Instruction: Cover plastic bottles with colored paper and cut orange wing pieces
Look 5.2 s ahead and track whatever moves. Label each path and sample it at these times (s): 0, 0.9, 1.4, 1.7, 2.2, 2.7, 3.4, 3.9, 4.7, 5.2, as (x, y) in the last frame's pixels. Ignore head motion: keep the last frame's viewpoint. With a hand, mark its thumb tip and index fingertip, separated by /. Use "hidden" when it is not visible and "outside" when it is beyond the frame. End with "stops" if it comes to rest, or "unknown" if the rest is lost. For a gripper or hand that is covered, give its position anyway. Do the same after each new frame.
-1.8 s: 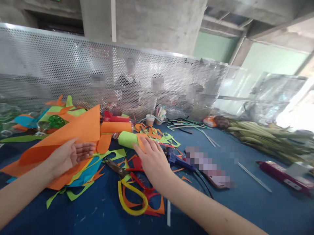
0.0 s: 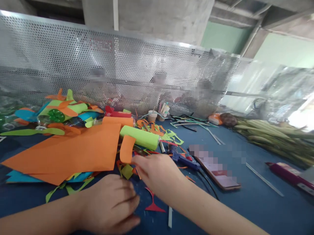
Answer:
orange paper strip: (127, 149) (134, 192) (134, 197) (128, 201) (128, 201) (128, 201) (128, 201) (128, 201) (124, 211) (124, 211)
white marker with blue end: (162, 147) (154, 146) (149, 145) (140, 163) (136, 181) (138, 177) (140, 177) (146, 165) (136, 171) (133, 176)
left hand: (137, 211)/(142, 199) (118, 223)/(135, 198) (118, 215)/(133, 196) (118, 175)/(120, 168) (123, 185)/(127, 190) unknown
right hand: (141, 166)/(138, 169) (161, 142)/(159, 138) (151, 140)/(142, 137) (138, 151)/(138, 163) (116, 187)/(130, 175) (120, 178)/(132, 175) (118, 180)/(132, 175) (142, 155)/(144, 162) (128, 166)/(136, 169) (126, 171)/(135, 174)

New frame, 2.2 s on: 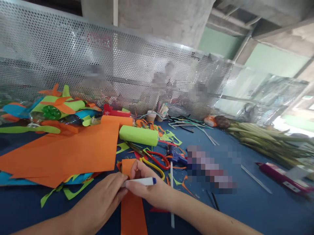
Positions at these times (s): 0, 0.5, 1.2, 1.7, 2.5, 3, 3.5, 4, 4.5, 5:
orange paper strip: (132, 204) (132, 204) (132, 204) (132, 204) (130, 214) stops
white marker with blue end: (140, 182) (143, 178) (144, 178) (150, 167) (140, 172) (137, 178) (137, 176) (145, 170) (146, 171) (140, 172)
right hand: (121, 189)/(133, 176) (124, 179)/(135, 176) (123, 182)/(135, 176) (145, 155)/(147, 163) (131, 167)/(139, 170) (128, 172)/(138, 175) (129, 172)/(138, 176) (138, 167)/(145, 169) (142, 166)/(149, 169) (135, 165)/(142, 170)

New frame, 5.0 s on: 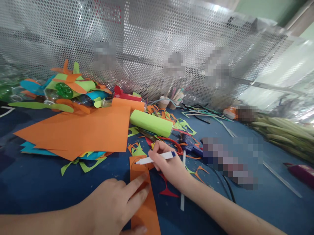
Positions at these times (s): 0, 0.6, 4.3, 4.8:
orange paper strip: (146, 198) (145, 198) (130, 215) (142, 184)
white marker with blue end: (156, 158) (151, 164) (155, 167) (158, 150)
right hand: (149, 150)/(156, 156) (142, 159)/(151, 163) (150, 216)/(130, 157) (143, 164)/(146, 154)

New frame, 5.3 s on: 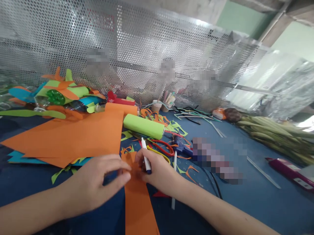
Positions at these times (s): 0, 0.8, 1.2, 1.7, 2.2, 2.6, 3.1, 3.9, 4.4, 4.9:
orange paper strip: (138, 197) (137, 196) (137, 196) (137, 197) (137, 197) (137, 197) (137, 196) (134, 190) stops
white marker with blue end: (146, 156) (147, 159) (144, 164) (143, 163) (150, 159) (153, 159) (155, 152) (153, 146) (145, 159) (142, 156)
left hand: (125, 174)/(128, 174) (127, 206)/(137, 184) (126, 205)/(137, 182) (126, 205)/(136, 184) (127, 205)/(137, 183) (126, 204)/(136, 184) (127, 202)/(135, 184) (122, 163)/(127, 155) (120, 162)/(128, 158) (125, 160)/(128, 160)
right hand: (139, 174)/(138, 166) (136, 154)/(145, 156) (132, 161)/(142, 162) (133, 160)/(141, 162) (143, 154)/(150, 157) (147, 154)/(153, 157) (147, 146)/(153, 151) (150, 139)/(153, 146) (142, 149)/(150, 154) (142, 142)/(149, 153)

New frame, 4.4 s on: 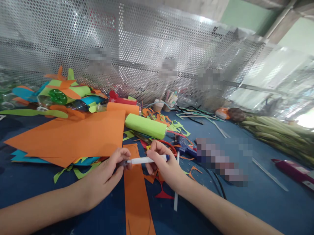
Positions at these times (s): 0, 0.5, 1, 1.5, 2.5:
left hand: (122, 163)/(130, 159) (127, 161)/(130, 160) (128, 165)/(133, 161) (128, 167)/(133, 163) (129, 160)/(126, 163)
right hand: (144, 149)/(152, 155) (145, 142)/(151, 153) (145, 141)/(150, 154) (142, 143)/(147, 156) (146, 143)/(149, 157)

